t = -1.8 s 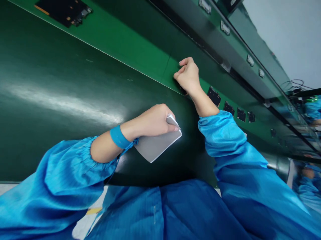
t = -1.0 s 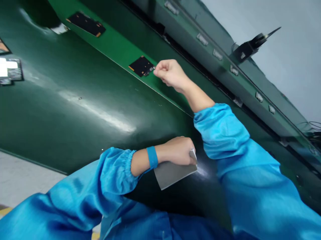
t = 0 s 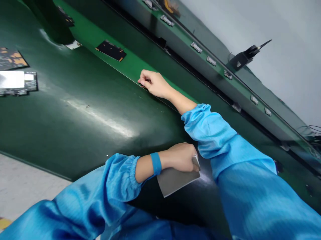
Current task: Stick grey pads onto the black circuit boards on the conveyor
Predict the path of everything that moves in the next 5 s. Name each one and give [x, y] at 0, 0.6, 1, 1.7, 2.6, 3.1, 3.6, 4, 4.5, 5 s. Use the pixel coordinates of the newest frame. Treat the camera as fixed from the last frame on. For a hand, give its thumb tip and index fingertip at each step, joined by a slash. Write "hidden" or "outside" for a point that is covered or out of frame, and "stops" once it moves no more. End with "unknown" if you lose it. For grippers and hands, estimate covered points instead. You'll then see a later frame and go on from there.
folded sheet of grey pads on white backing: [178, 179] [177, 179] [177, 179] [177, 177] [181, 145] [183, 147] [184, 150] [185, 153] [181, 166] [180, 167]
left hand: [199, 172]/[194, 169] [197, 170]/[195, 169] [198, 169]/[195, 170] [197, 169]/[194, 169] [195, 133]/[185, 134] [194, 135]/[184, 137] [193, 135]/[184, 137] [195, 137]/[184, 140] [196, 152]/[189, 155] [197, 152]/[189, 156]

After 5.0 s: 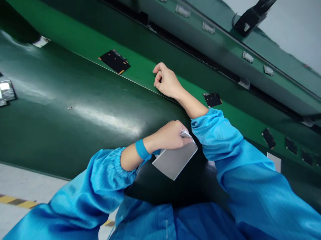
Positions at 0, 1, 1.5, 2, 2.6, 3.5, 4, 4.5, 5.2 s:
folded sheet of grey pads on white backing: [175, 157] [176, 160] [175, 162] [174, 162] [174, 164] [179, 153] [182, 139] [184, 127] [179, 131]
left hand: [192, 141]/[184, 145] [193, 143]/[182, 145] [191, 145]/[183, 148] [192, 147]/[183, 149] [191, 147]/[185, 149] [194, 136]/[183, 140] unknown
right hand: [157, 84]/[153, 75] [169, 93]/[168, 84] [174, 76]/[183, 68] [136, 76]/[140, 76] [144, 80]/[149, 79] [156, 85]/[165, 83] unknown

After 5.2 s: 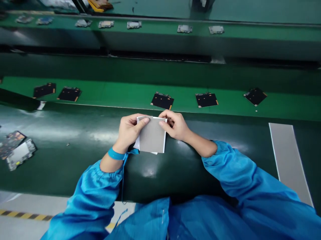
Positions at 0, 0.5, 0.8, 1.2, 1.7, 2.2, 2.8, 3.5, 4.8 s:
folded sheet of grey pads on white backing: [152, 135] [152, 132] [153, 138] [151, 142] [151, 142] [150, 142] [150, 142] [150, 144] [161, 179]
left hand: [150, 118]/[149, 119] [147, 115]/[144, 126] [154, 122]/[149, 128] [156, 126]/[153, 129] [156, 125]/[150, 131] [155, 125]/[150, 131] [154, 125]/[151, 130] [155, 126]/[153, 130] [177, 166]/[169, 166]
right hand: [158, 124]/[161, 123] [160, 119]/[162, 123] [163, 119]/[162, 119] [161, 126]/[162, 127] [161, 123]/[162, 122] [162, 125]/[163, 124] [160, 122]/[160, 122] [158, 123]/[156, 119] [130, 100]/[124, 94]

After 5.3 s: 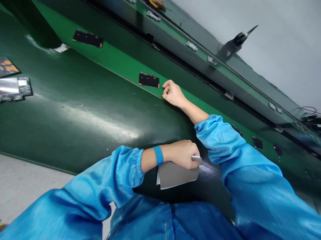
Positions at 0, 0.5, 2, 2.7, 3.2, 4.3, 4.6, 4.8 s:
folded sheet of grey pads on white backing: [177, 174] [178, 173] [178, 172] [182, 141] [183, 140] [181, 158] [179, 161] [179, 161]
left hand: [195, 165]/[189, 163] [196, 165]/[189, 164] [197, 162]/[188, 159] [192, 125]/[184, 130] [191, 124]/[183, 129] [192, 144]/[185, 144] [190, 149]/[186, 148] [191, 150]/[186, 149]
right hand: [167, 96]/[164, 88] [172, 100]/[170, 92] [168, 99]/[167, 99] [191, 122]/[191, 123] [198, 118]/[198, 122] [162, 83]/[164, 75] [145, 78]/[142, 71] [149, 82]/[145, 74]

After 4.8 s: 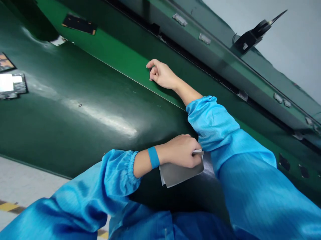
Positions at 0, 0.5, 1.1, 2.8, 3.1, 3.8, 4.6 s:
folded sheet of grey pads on white backing: [181, 171] [180, 172] [181, 176] hidden hidden [179, 171] [190, 153]
right hand: [153, 79]/[148, 70] [158, 84]/[153, 76] [161, 84]/[163, 68] [115, 57]/[115, 56] [120, 59]/[120, 58] [131, 66]/[139, 65] [200, 134]/[202, 138]

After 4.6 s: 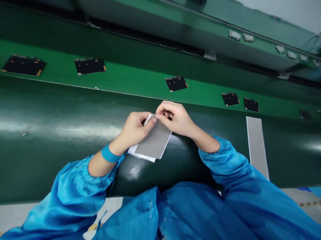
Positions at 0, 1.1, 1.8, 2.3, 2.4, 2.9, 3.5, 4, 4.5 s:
folded sheet of grey pads on white backing: [152, 139] [153, 145] [154, 141] [153, 140] [153, 141] [154, 139] [153, 140] [154, 158] [155, 163]
left hand: [158, 120]/[152, 129] [164, 130]/[164, 114] [160, 125]/[160, 112] [164, 121]/[159, 122] [163, 121]/[158, 122] [158, 116]/[155, 119] [159, 118]/[157, 119] [168, 135]/[169, 135] [169, 141]/[173, 141]
right hand: [157, 117]/[161, 120] [166, 119]/[170, 118] [167, 116]/[170, 117] [164, 121]/[168, 123] [165, 121]/[168, 123] [165, 120]/[171, 118] [161, 116]/[157, 112] [119, 86]/[112, 74] [115, 86]/[105, 76]

